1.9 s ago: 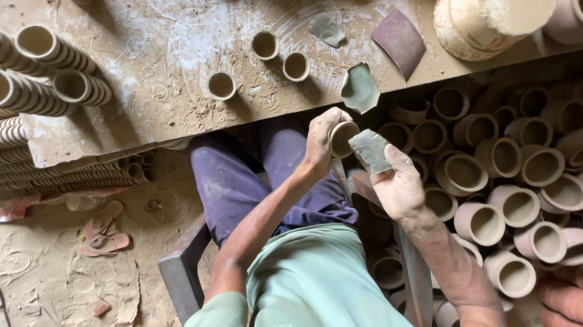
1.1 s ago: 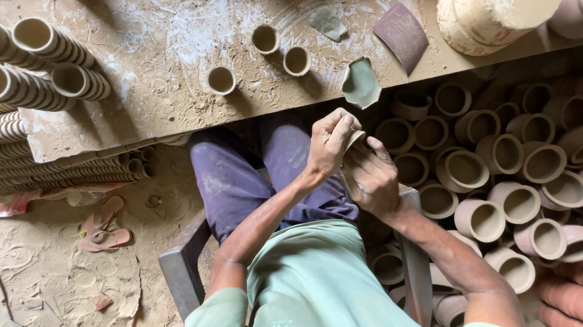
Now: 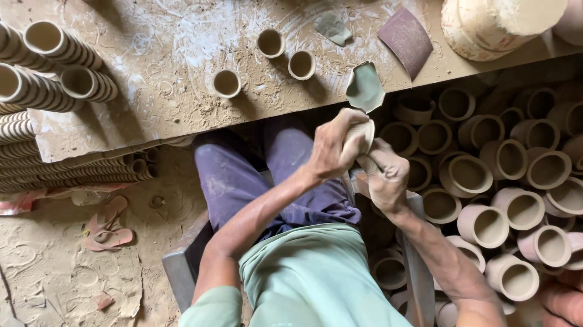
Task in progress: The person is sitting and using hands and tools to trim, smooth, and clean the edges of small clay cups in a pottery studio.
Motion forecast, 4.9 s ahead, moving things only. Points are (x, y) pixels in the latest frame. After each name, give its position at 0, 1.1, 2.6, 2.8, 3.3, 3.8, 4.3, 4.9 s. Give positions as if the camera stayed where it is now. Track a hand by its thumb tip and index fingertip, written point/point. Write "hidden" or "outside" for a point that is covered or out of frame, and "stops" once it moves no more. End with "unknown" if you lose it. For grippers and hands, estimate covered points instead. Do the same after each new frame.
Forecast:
small ribbed clay cup: (363, 136) (363, 137) (348, 134) (351, 132) (350, 142) (343, 139) (332, 123) (346, 135)
grey-green sandpaper piece: hidden hidden (351, 150) (352, 156) (366, 155) (354, 156) stops
left hand: (363, 139)/(366, 128) (358, 118)/(365, 128) (343, 115)/(352, 123) (348, 116)/(355, 122) (355, 136)/(357, 128) (344, 116)/(349, 117) (321, 93)/(341, 107) (348, 142)/(353, 125)
right hand: (358, 157)/(353, 150) (355, 159)/(352, 154) (340, 163)/(343, 164) (352, 154)/(342, 156) (370, 147)/(349, 148) (365, 143)/(345, 141) (386, 146)/(378, 123) (368, 135)/(344, 137)

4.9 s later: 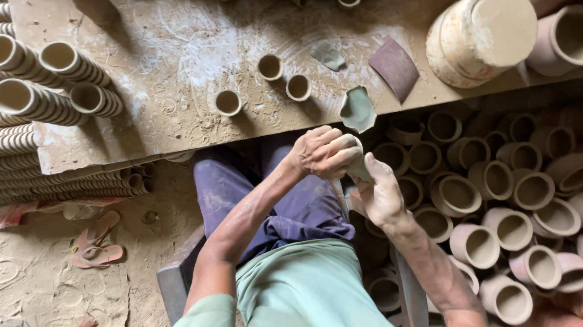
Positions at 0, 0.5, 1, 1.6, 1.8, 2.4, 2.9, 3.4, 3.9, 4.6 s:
small ribbed clay cup: (351, 152) (365, 148) (361, 144) (361, 157) (361, 152) (361, 159) (362, 165) (366, 151) (366, 165) (357, 169)
grey-green sandpaper piece: (360, 169) hidden hidden (388, 167) (387, 169) (384, 176) (372, 177) (380, 174) (389, 170) (379, 174)
left hand: (352, 159)/(358, 143) (362, 134)/(366, 141) (363, 136)/(366, 138) (371, 157)/(371, 142) (359, 132)/(367, 142) (368, 151)/(370, 144) (369, 155)/(367, 145) (371, 144)/(372, 135) (375, 163)/(375, 152) (365, 164)/(364, 151)
right hand: (371, 153)/(349, 154) (359, 173)/(357, 174) (355, 174)/(352, 172) (373, 165)/(368, 170) (362, 167)/(362, 162) (379, 165)/(366, 162) (381, 162)/(367, 165) (371, 168)/(369, 163) (385, 166)/(365, 163) (376, 160)/(361, 161)

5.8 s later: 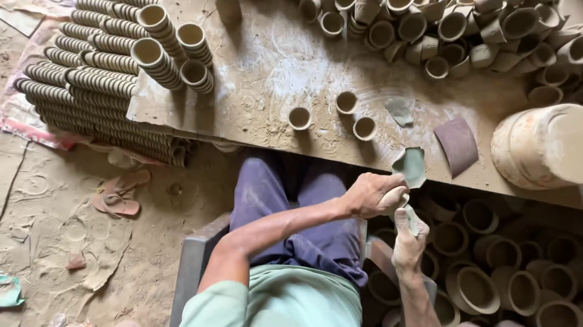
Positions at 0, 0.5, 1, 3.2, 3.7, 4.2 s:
small ribbed clay cup: (396, 199) (417, 194) (424, 197) hidden hidden (355, 194)
grey-green sandpaper piece: (412, 220) (438, 218) (442, 219) hidden hidden (384, 210)
small clay cup: (300, 118) (300, 118) (312, 120) hidden hidden hidden
left hand: (403, 193)/(403, 192) (392, 177)/(380, 172) (314, 136)/(320, 116) (148, 178)/(130, 160) (219, 215)/(205, 197) (282, 226)/(279, 202)
right hand: (400, 210)/(392, 208) (430, 205)/(423, 199) (437, 202)/(431, 194) unknown

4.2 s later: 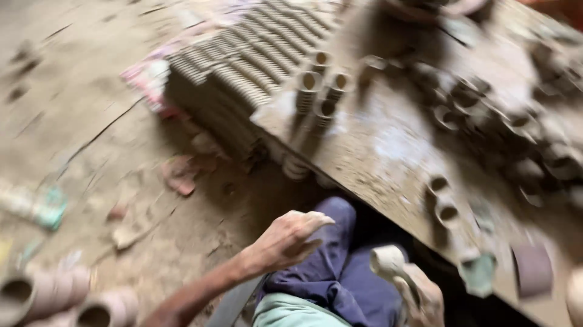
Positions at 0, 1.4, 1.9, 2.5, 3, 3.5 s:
small ribbed clay cup: (389, 263) hidden hidden (360, 273) (376, 278) (393, 275)
grey-green sandpaper piece: (410, 292) hidden hidden (379, 296) (387, 304) (404, 311)

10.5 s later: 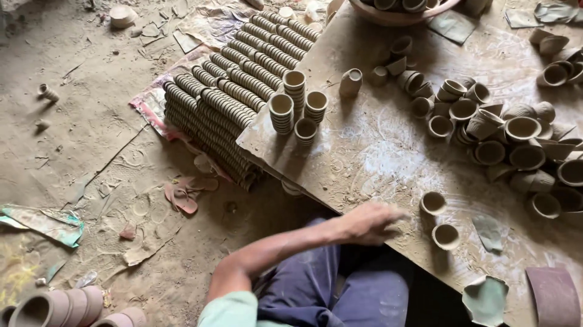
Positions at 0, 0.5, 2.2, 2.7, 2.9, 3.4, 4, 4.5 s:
small ribbed clay cup: hidden (418, 286) (378, 250) (366, 246) (365, 248) (356, 253) stops
grey-green sandpaper piece: hidden (425, 321) hidden hidden hidden hidden outside outside
left hand: (402, 236)/(413, 218) (407, 272)/(410, 290) (376, 226)/(381, 252) (364, 223)/(370, 246) (364, 222)/(370, 247) (355, 228)/(359, 254) stops

